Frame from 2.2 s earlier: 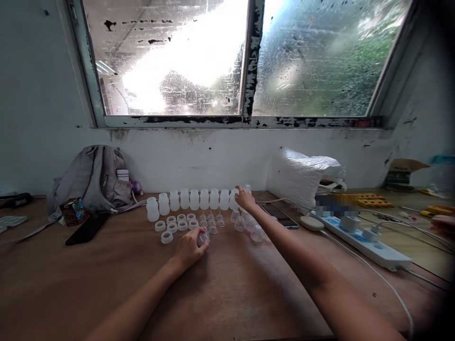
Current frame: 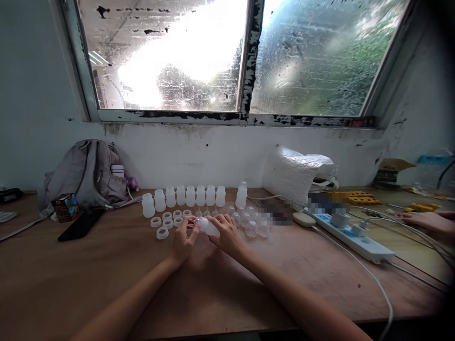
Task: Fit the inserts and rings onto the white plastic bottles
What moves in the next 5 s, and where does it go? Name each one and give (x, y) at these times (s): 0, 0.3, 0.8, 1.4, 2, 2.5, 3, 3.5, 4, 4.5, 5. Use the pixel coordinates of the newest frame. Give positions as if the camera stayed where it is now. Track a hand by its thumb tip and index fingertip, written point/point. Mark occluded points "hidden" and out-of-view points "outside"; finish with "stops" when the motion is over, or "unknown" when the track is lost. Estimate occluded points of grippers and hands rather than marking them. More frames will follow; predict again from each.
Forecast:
white plastic baby bottle: (210, 227) (211, 227) (208, 230) (210, 229) (212, 229) (209, 232) (204, 240) (207, 264) (209, 260) (198, 231) (200, 231)
white screw ring with nipple: (199, 224) (199, 224) (198, 228) (199, 228) (200, 226) (198, 226) (194, 228) (196, 236) (197, 234) (196, 215) (199, 217)
left hand: (198, 225)/(199, 220) (199, 225)/(198, 223) (196, 224)/(192, 234) (198, 225)/(194, 234) (201, 226)/(202, 222) (196, 220)/(199, 219) (200, 224)/(205, 223) (205, 237)/(204, 236) (206, 235)/(207, 234) (202, 227)/(198, 218) (205, 237)/(201, 223)
right hand: (212, 235)/(207, 219) (214, 234)/(207, 219) (214, 236)/(204, 221) (214, 235)/(209, 222) (213, 236)/(210, 222) (203, 242)/(203, 228) (197, 252)/(198, 231) (202, 265)/(195, 263) (205, 260)/(198, 262) (220, 218)/(217, 218) (246, 229)/(247, 223)

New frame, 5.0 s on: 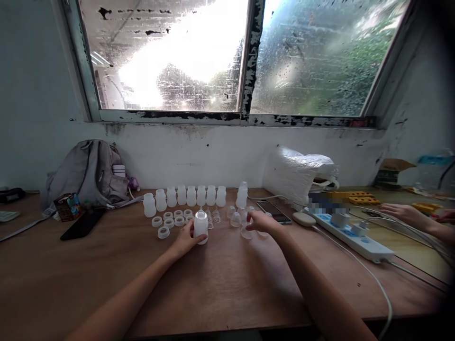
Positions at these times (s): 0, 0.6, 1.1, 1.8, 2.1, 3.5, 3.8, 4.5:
white plastic baby bottle: (201, 230) (202, 230) (203, 231) (194, 227) (189, 230) (192, 234) (199, 239) (209, 229)
white screw ring with nipple: (200, 216) (203, 216) (216, 221) (209, 222) (204, 228) (209, 234) (214, 236) (220, 223)
clear dome cap: (247, 230) (220, 216) (223, 212) (215, 220) (210, 229) (215, 234) (220, 236) (225, 220)
left hand: (206, 236)/(202, 223) (207, 239)/(206, 225) (206, 235)/(205, 226) (193, 220)/(194, 220) (187, 217)/(190, 220) (188, 222)/(193, 226) (190, 228)/(196, 233) (206, 238)/(210, 225)
right hand: (247, 229)/(248, 223) (229, 211)/(228, 209) (230, 206)/(229, 206) (222, 216)/(219, 217) (214, 226)/(211, 228) (217, 240)/(213, 229) (220, 241)/(217, 232) (226, 218)/(228, 213)

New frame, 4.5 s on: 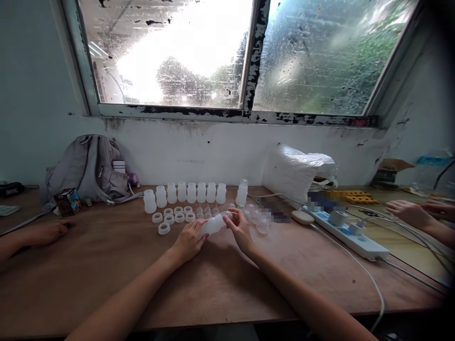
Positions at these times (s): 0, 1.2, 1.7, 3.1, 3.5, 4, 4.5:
white plastic baby bottle: (210, 226) (229, 197) stops
white screw ring with nipple: (220, 221) hidden hidden (233, 186) stops
clear dome cap: (225, 218) hidden hidden (233, 182) stops
white screw ring: (164, 227) hidden hidden (192, 222) (199, 234) (197, 234) (198, 230)
clear silicone nipple: hidden (199, 222) (199, 222) (200, 236) (202, 229) (200, 233) (200, 229)
left hand: (207, 235)/(210, 222) (177, 219)/(174, 215) (174, 227)/(171, 217) (196, 222)/(196, 217) (204, 238)/(207, 230) (201, 242)/(202, 224) (203, 237)/(202, 223)
right hand: (226, 216)/(228, 210) (231, 185)/(232, 180) (228, 184)/(227, 179) (203, 237)/(202, 231) (209, 228)/(205, 223) (205, 234)/(201, 232) (202, 225)/(202, 227)

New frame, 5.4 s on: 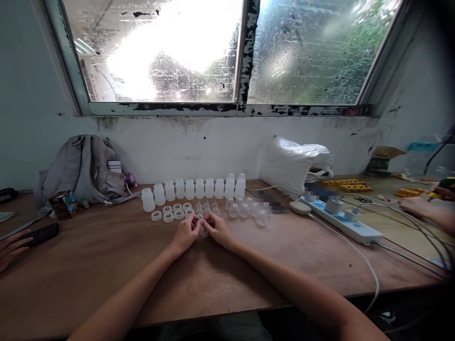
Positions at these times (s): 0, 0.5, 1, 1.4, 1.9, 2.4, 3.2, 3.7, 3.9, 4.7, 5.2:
white screw ring: (200, 225) (200, 224) (200, 225) (202, 225) (201, 225) (198, 223) (197, 227) (196, 221) (193, 215) (196, 213) (201, 216)
clear silicone nipple: (201, 224) (201, 223) (202, 224) (204, 224) (204, 225) (199, 223) (199, 227) (197, 221) (194, 214) (195, 211) (199, 212)
white plastic baby bottle: (220, 189) (220, 189) (220, 189) (220, 189) (220, 189) (220, 189) (220, 189) (218, 187) (214, 199) (207, 220) (214, 231)
left hand: (200, 222)/(201, 222) (199, 222)/(200, 220) (200, 229)/(203, 222) (200, 232)/(205, 224) (202, 231)/(205, 226) (192, 222)/(198, 217) (201, 226)/(202, 223) (197, 222)/(196, 217) (193, 214)/(192, 211) (198, 215)/(198, 210) (198, 215)/(200, 209)
right hand: (203, 222)/(204, 224) (203, 224)/(203, 221) (206, 228)/(205, 222) (207, 227)/(207, 223) (208, 227)/(208, 223) (206, 217)/(205, 212) (216, 191)/(216, 184) (220, 182)/(220, 181) (219, 191)/(219, 190) (201, 225)/(201, 213) (205, 222)/(204, 222)

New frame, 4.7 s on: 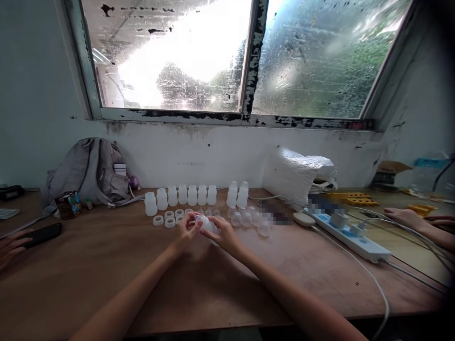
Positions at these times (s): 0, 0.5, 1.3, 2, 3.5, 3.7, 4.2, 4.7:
white screw ring: (199, 220) (204, 223) (202, 226) (208, 222) (222, 225) (221, 224) (212, 221) (208, 216)
clear silicone nipple: (198, 218) (202, 220) (199, 220) (209, 215) hidden hidden (217, 217) (214, 211)
white plastic baby bottle: (210, 227) (217, 240) (215, 245) (205, 243) (213, 242) (213, 238) (202, 229) (198, 227)
clear dome cap: (237, 220) (237, 220) (237, 220) (237, 220) (237, 220) (237, 220) (237, 220) (229, 207)
left hand: (201, 222)/(201, 218) (201, 222)/(203, 217) (201, 221)/(205, 218) (203, 224)/(203, 218) (221, 250)/(218, 245) (218, 248)/(215, 235) (207, 236)/(202, 223) (200, 228)/(200, 220)
right hand: (204, 232)/(204, 221) (207, 230)/(206, 229) (210, 224)/(204, 231) (211, 224)/(206, 222) (215, 222)/(215, 224) (214, 222)/(215, 223) (237, 210)/(240, 209) (236, 205)/(234, 203)

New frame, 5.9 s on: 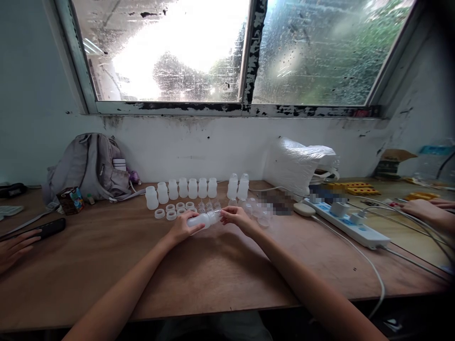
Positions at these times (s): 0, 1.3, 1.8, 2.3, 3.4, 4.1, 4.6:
white screw ring: (211, 218) (213, 219) (213, 218) (213, 218) (224, 178) stops
white plastic baby bottle: (198, 222) (200, 223) (202, 224) (202, 224) (223, 188) stops
clear dome cap: (216, 215) (218, 218) (218, 216) (218, 216) (225, 174) stops
left hand: (204, 225)/(203, 217) (206, 227)/(202, 218) (207, 228)/(204, 217) (207, 228)/(204, 217) (191, 220)/(185, 210) (191, 220)/(186, 209) (194, 222)/(192, 214)
right hand: (223, 212)/(220, 213) (223, 217)/(219, 214) (223, 213)/(218, 209) (223, 213)/(218, 209) (223, 175)/(222, 170) (223, 178)/(222, 172) (207, 209)/(208, 209)

